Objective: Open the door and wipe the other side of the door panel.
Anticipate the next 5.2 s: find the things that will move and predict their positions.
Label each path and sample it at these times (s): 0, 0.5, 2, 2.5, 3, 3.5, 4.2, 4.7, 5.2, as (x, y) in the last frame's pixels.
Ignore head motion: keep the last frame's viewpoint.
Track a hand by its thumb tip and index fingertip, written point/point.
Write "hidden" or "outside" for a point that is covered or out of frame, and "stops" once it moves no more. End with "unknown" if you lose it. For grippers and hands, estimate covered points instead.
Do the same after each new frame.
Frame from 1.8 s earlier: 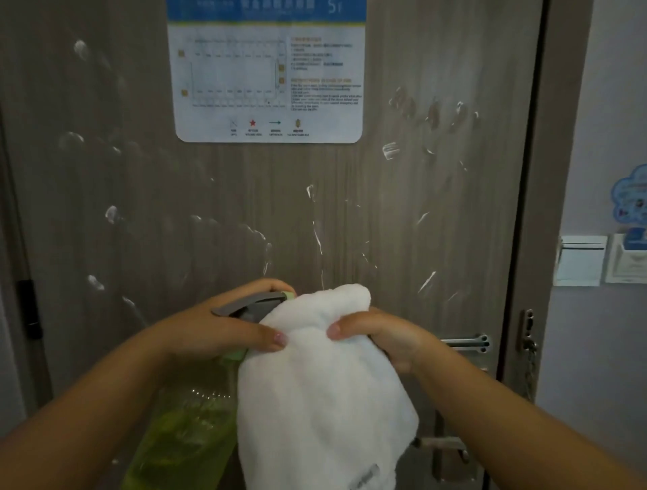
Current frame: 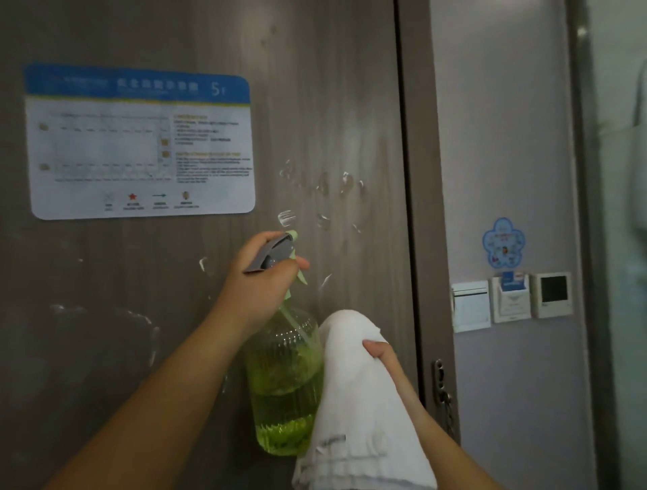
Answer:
green spray bottle: (283, 359) (318, 319) (284, 309) (290, 320) (278, 327) (284, 334) (244, 338) (228, 326) (228, 340)
white towel: hidden (394, 362) (338, 160) (343, 204) (350, 149) (353, 232) (350, 195) (303, 165) (293, 244)
left hand: (296, 257)/(298, 244) (336, 280)/(338, 257) (295, 253)/(290, 258) (301, 260)/(294, 263) (288, 272)/(282, 266) (296, 276)/(300, 262) (264, 274)/(264, 268) (247, 265)/(250, 256) (243, 279)/(240, 271)

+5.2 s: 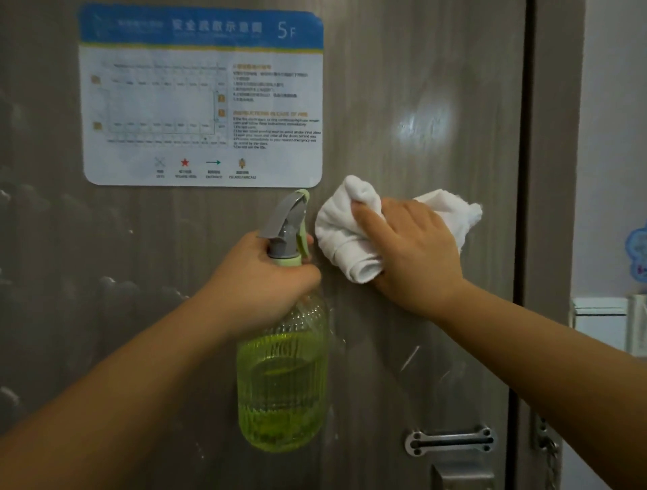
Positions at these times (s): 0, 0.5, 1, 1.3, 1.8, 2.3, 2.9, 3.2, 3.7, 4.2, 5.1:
green spray bottle: (283, 346) (272, 355) (263, 361) (261, 401) (302, 480) outside outside outside outside outside outside
white towel: (366, 230) (379, 136) (358, 216) (363, 268) (490, 313) (520, 360) (435, 228) (406, 285) (414, 271) (394, 274) (519, 384)
left hand: (305, 271)/(301, 260) (304, 276)/(296, 262) (285, 287)/(284, 274) (298, 322)/(292, 302) (346, 399)/(341, 372) (360, 457)/(365, 443) (373, 433)/(378, 434) (369, 427)/(369, 429) (365, 432)/(359, 445) (359, 432)/(350, 434) (410, 481)/(406, 477)
right hand: (367, 236)/(363, 199) (378, 132)/(394, 88) (354, 227)/(353, 196) (356, 277)/(352, 240) (489, 279)/(502, 264) (519, 320)/(557, 303) (438, 240)/(441, 200) (405, 290)/(404, 255) (420, 280)/(416, 236) (392, 282)/(387, 247) (511, 348)/(524, 332)

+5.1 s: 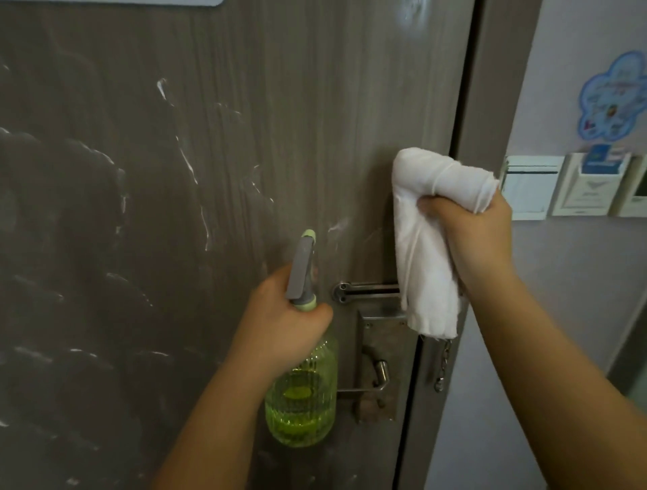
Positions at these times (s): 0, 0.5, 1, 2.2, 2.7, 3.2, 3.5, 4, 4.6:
green spray bottle: (302, 364) (321, 374) (313, 361) (252, 364) (225, 376) (181, 388) (164, 385) (140, 359) (124, 357)
white towel: (427, 227) (438, 259) (387, 188) (318, 214) (297, 239) (328, 230) (309, 174) (243, 104) (247, 75)
left hand: (317, 306)/(311, 301) (338, 314)/(340, 303) (321, 305)/(316, 299) (257, 308)/(250, 308) (235, 312)/(238, 284) (212, 322)/(212, 297) (195, 321)/(204, 287) (164, 295)/(161, 259) (146, 298)/(145, 260)
right hand: (425, 195)/(439, 177) (437, 227)/(450, 212) (377, 201)/(398, 162) (313, 217)/(332, 184) (287, 245)/(306, 209) (335, 194)/(355, 181) (308, 125)/(324, 117) (236, 112)/(241, 66) (239, 62)/(254, 27)

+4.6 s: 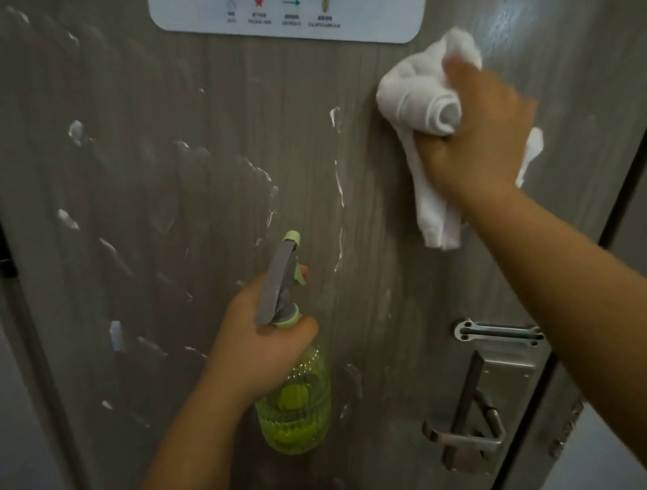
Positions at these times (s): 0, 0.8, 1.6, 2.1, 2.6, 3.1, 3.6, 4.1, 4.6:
green spray bottle: (294, 378) (281, 354) (234, 341) (234, 332) (252, 338) (271, 397) (258, 408) (242, 390) (243, 391)
white towel: (430, 111) (445, 210) (356, 88) (356, 161) (329, 180) (432, 222) (426, 277) (365, 198) (343, 286)
left hand: (307, 319)/(317, 283) (309, 303)/(320, 266) (273, 296)/(285, 254) (269, 286)/(277, 251) (277, 291)/(288, 245) (301, 341)/(317, 298) (294, 362)/(313, 330) (276, 350)/(302, 314) (273, 349)/(288, 326)
right hand: (432, 100)/(447, 66) (454, 176)/(455, 174) (352, 95)/(359, 48) (354, 163)/(360, 106) (326, 197)/(320, 149) (429, 202)/(428, 198) (431, 238)/(432, 234) (356, 199)/(367, 170) (338, 293)/(343, 254)

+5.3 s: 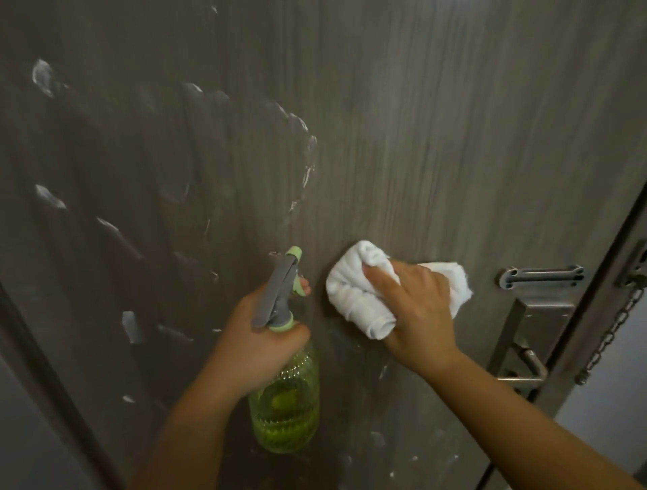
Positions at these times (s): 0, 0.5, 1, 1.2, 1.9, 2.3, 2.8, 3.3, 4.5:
green spray bottle: (284, 377) (295, 434) (312, 466) (311, 470) (329, 423) (332, 417) (333, 416) (276, 419) (203, 285)
white towel: (374, 290) (498, 333) (533, 411) (493, 350) (399, 344) (430, 258) (408, 329) (410, 302) (285, 133)
left hand: (304, 328)/(315, 290) (332, 387)/(348, 360) (349, 429)/(360, 407) (347, 426)/(363, 394) (353, 376)/(337, 364) (356, 372)/(348, 357) (353, 369)/(345, 354) (294, 360)/(310, 314) (220, 233)/(221, 194)
right hand: (364, 293)/(367, 255) (502, 302)/(512, 282) (535, 371)/(551, 353) (491, 314)/(502, 297) (386, 351)/(386, 330) (421, 261)/(426, 227) (398, 332)/(389, 314) (410, 312)/(407, 267) (279, 141)/(273, 89)

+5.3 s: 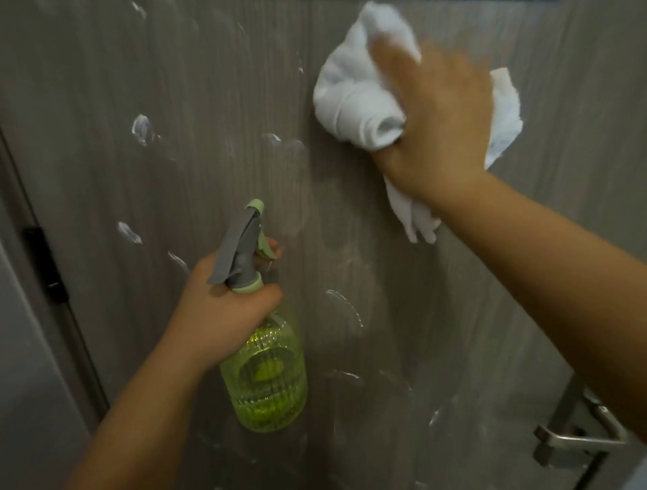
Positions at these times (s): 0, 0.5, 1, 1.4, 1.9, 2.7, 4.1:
green spray bottle: (262, 346) (246, 355) (182, 323) (177, 319) (145, 295) (145, 292) (120, 314)
white towel: (379, 96) (364, 293) (439, 147) (447, 31) (287, 124) (281, 93) (326, 124)
left hand: (283, 290)/(282, 253) (272, 299)/(278, 258) (229, 252)/(257, 211) (219, 255)/(238, 206) (183, 235)/(191, 179) (182, 234)/(191, 178) (154, 236)/(166, 197)
right hand: (369, 104)/(380, 45) (348, 303)/(346, 260) (456, 83)/(441, 72) (434, 15)/outside (281, 142)/(277, 66) (278, 109)/(268, 34) (310, 96)/(318, 48)

